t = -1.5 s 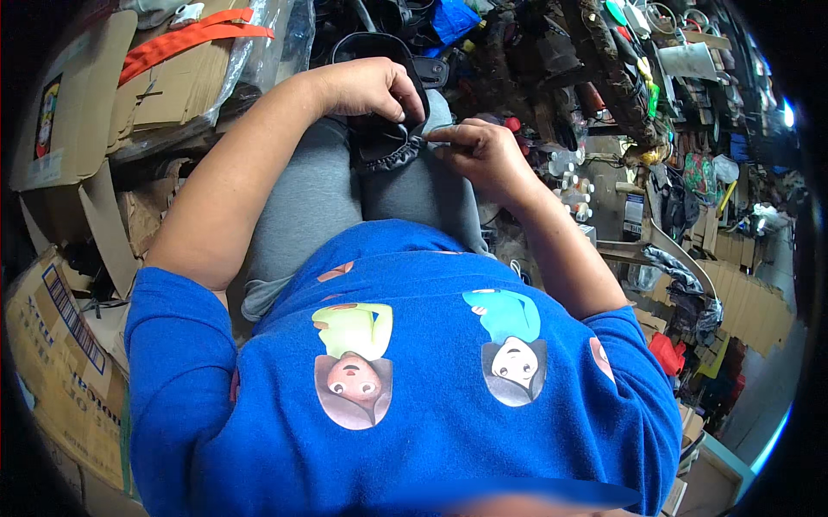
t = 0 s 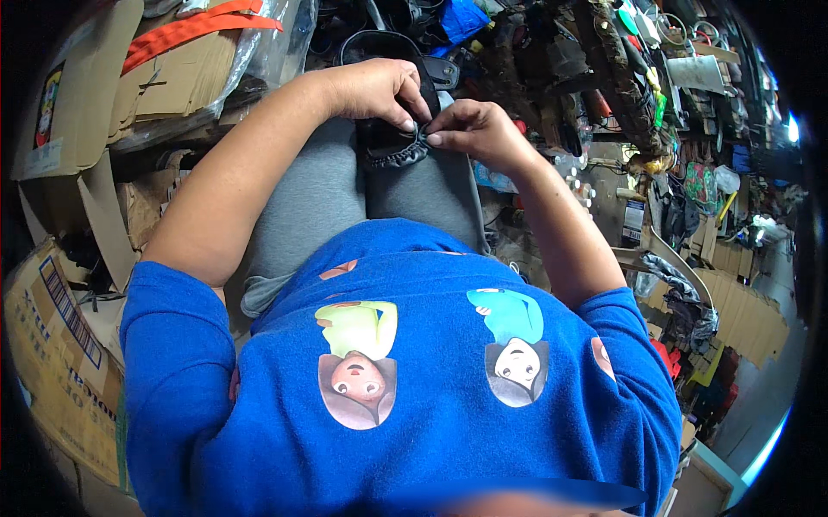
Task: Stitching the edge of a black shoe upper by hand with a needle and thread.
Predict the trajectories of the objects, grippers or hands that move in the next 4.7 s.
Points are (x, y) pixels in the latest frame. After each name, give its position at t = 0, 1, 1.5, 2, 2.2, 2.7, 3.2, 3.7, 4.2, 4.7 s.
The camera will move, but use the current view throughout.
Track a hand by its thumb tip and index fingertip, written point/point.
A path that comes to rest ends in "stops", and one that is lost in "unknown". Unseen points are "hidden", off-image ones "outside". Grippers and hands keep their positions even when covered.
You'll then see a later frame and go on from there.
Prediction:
black thread: (408, 136) (315, 124) (283, 119) (276, 118) (277, 117) (280, 119) (274, 120) (411, 142) (438, 143) (427, 139)
left hand: (401, 131)/(422, 120) (97, 92)/(102, 72) (364, 140)/(380, 131) (363, 138)/(381, 134) (366, 140)/(382, 135) (380, 149)/(390, 141) (390, 145)/(387, 130) (379, 137)/(379, 131) (380, 139)/(383, 134) (384, 140)/(385, 135)
right hand: (430, 143)/(425, 134) (448, 163)/(424, 143) (451, 158)/(426, 142) (442, 138)/(424, 132) (441, 143)/(422, 136) (439, 152)/(418, 140) (428, 144)/(416, 129) (426, 146)/(429, 140) (462, 165)/(467, 157) (451, 131)/(447, 123)

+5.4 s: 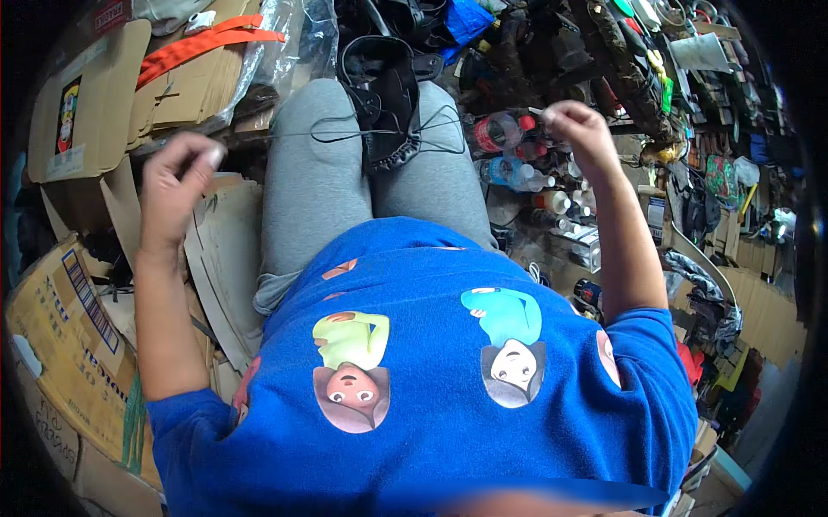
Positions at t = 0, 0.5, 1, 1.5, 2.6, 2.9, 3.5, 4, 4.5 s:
black thread: (375, 132) (387, 138) (427, 133) (441, 136) hidden hidden (400, 129) (390, 120) (403, 133)
metal sewing needle: (536, 110) (511, 123) (487, 136) (426, 130) (412, 117) hidden hidden hidden hidden
left hand: (209, 154)/(213, 150) (271, 180)/(271, 174) (324, 142)/(339, 112) (409, 133)/(409, 118) (395, 134)/(416, 122) (396, 121)/(410, 110) (269, 109)/(256, 133) (247, 58)/(256, 89) (418, 105)/(409, 76)
right hand: (546, 116)/(540, 114) (507, 157)/(503, 150) (507, 145)/(502, 136) (444, 129)/(436, 122) (432, 141)/(426, 140) (425, 139)/(417, 132) (546, 134)/(533, 132) (519, 172)/(515, 175) (428, 129)/(437, 120)

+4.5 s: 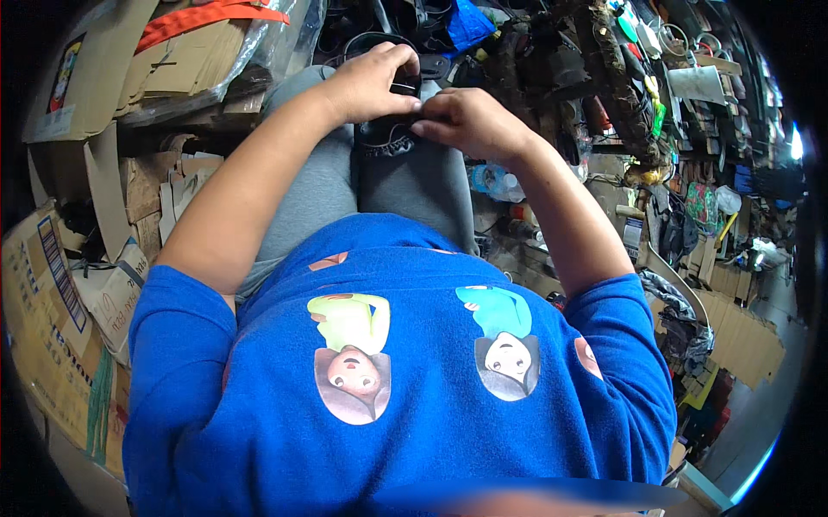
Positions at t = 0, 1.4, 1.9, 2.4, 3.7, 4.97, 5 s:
left hand: (413, 103)/(408, 73) (398, 111)/(414, 109) (402, 115)/(416, 109) (357, 55)/(377, 38) (366, 123)/(382, 116) (373, 128)/(386, 121) (374, 127)/(386, 121)
right hand: (422, 127)/(430, 120) (454, 138)/(437, 124) (447, 131)/(429, 121) (430, 132)/(424, 122) (451, 132)/(425, 122) (441, 133)/(422, 124) (441, 133)/(422, 124)

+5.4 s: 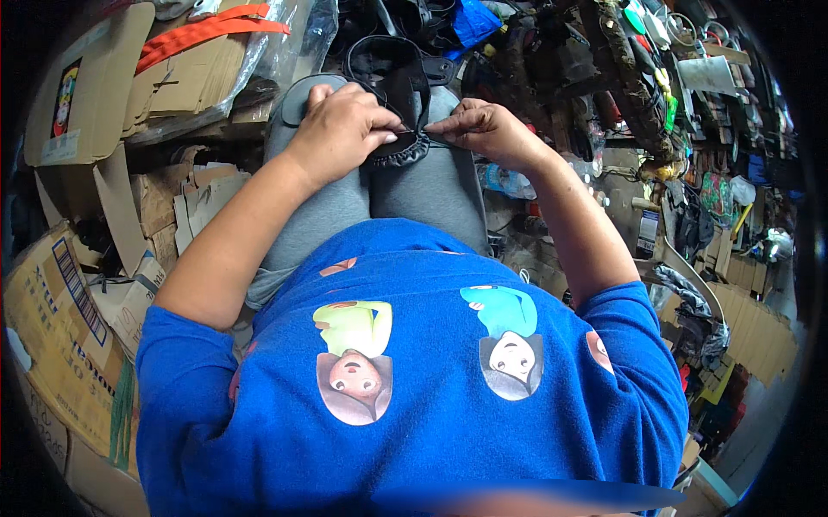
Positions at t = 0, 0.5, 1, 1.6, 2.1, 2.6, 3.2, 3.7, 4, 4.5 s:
metal sewing needle: hidden hidden (426, 130) hidden hidden hidden hidden (426, 126) (433, 125) (446, 123)
left hand: (383, 138)/(393, 127) (381, 145)/(384, 134) (376, 139)/(385, 127) (385, 135)/(390, 124) (389, 128)/(398, 117) (374, 129)/(391, 122) (378, 139)/(382, 128) (399, 137)/(394, 126) (404, 144)/(400, 133) (387, 132)/(385, 129)
right hand: (447, 139)/(428, 129) (444, 142)/(430, 127) (443, 141)/(428, 126) (439, 133)/(428, 122) (441, 130)/(428, 123) (444, 133)/(429, 123) (439, 140)/(428, 127) (432, 135)/(423, 122) (423, 134)/(424, 128) (440, 134)/(447, 130)

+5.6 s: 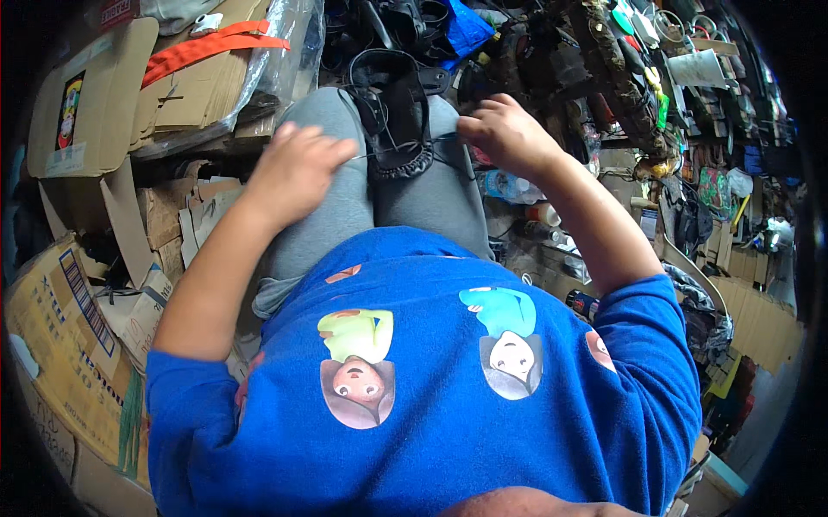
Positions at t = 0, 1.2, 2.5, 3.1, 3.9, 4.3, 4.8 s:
black thread: (401, 145) (407, 140) (288, 111) (289, 114) (381, 137) (392, 130) (324, 142)
left hand: (326, 163)/(338, 154) (324, 149)/(329, 119) (388, 149)/(415, 143) (393, 130)/(402, 98) (285, 74)/(291, 103) (277, 152)/(269, 127) (382, 191)/(376, 174)
right hand: (473, 141)/(470, 135) (493, 149)/(486, 137) (439, 151)/(427, 151) (424, 147)/(422, 137) (482, 176)/(495, 177) (486, 115)/(486, 81) (411, 146)/(426, 131)

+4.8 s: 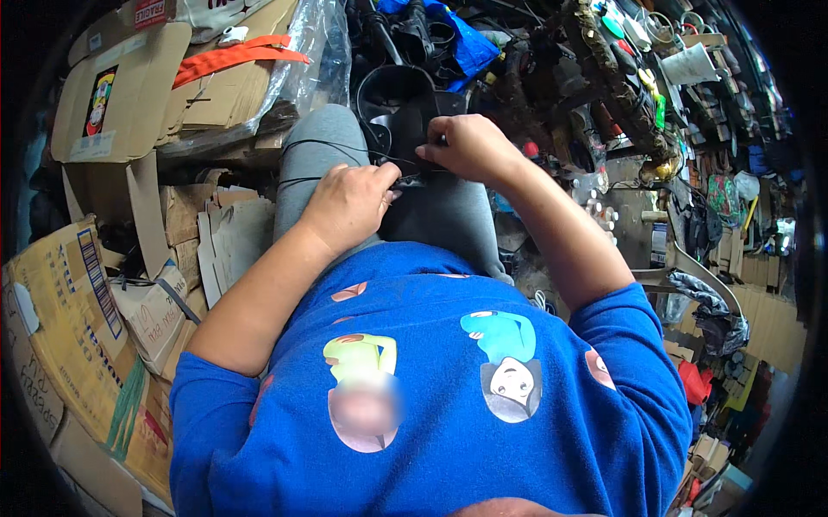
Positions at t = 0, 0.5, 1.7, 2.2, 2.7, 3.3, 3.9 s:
black thread: (339, 149) (312, 149) (419, 164) (421, 161) stops
left hand: (393, 195)/(388, 179) (429, 152)/(430, 130) (427, 150)/(434, 144) (416, 155)/(433, 142) (420, 155)/(431, 148) stops
right hand: (420, 153)/(435, 140) (435, 174)/(447, 173) (467, 172)/(453, 162) (458, 169)/(444, 160) stops

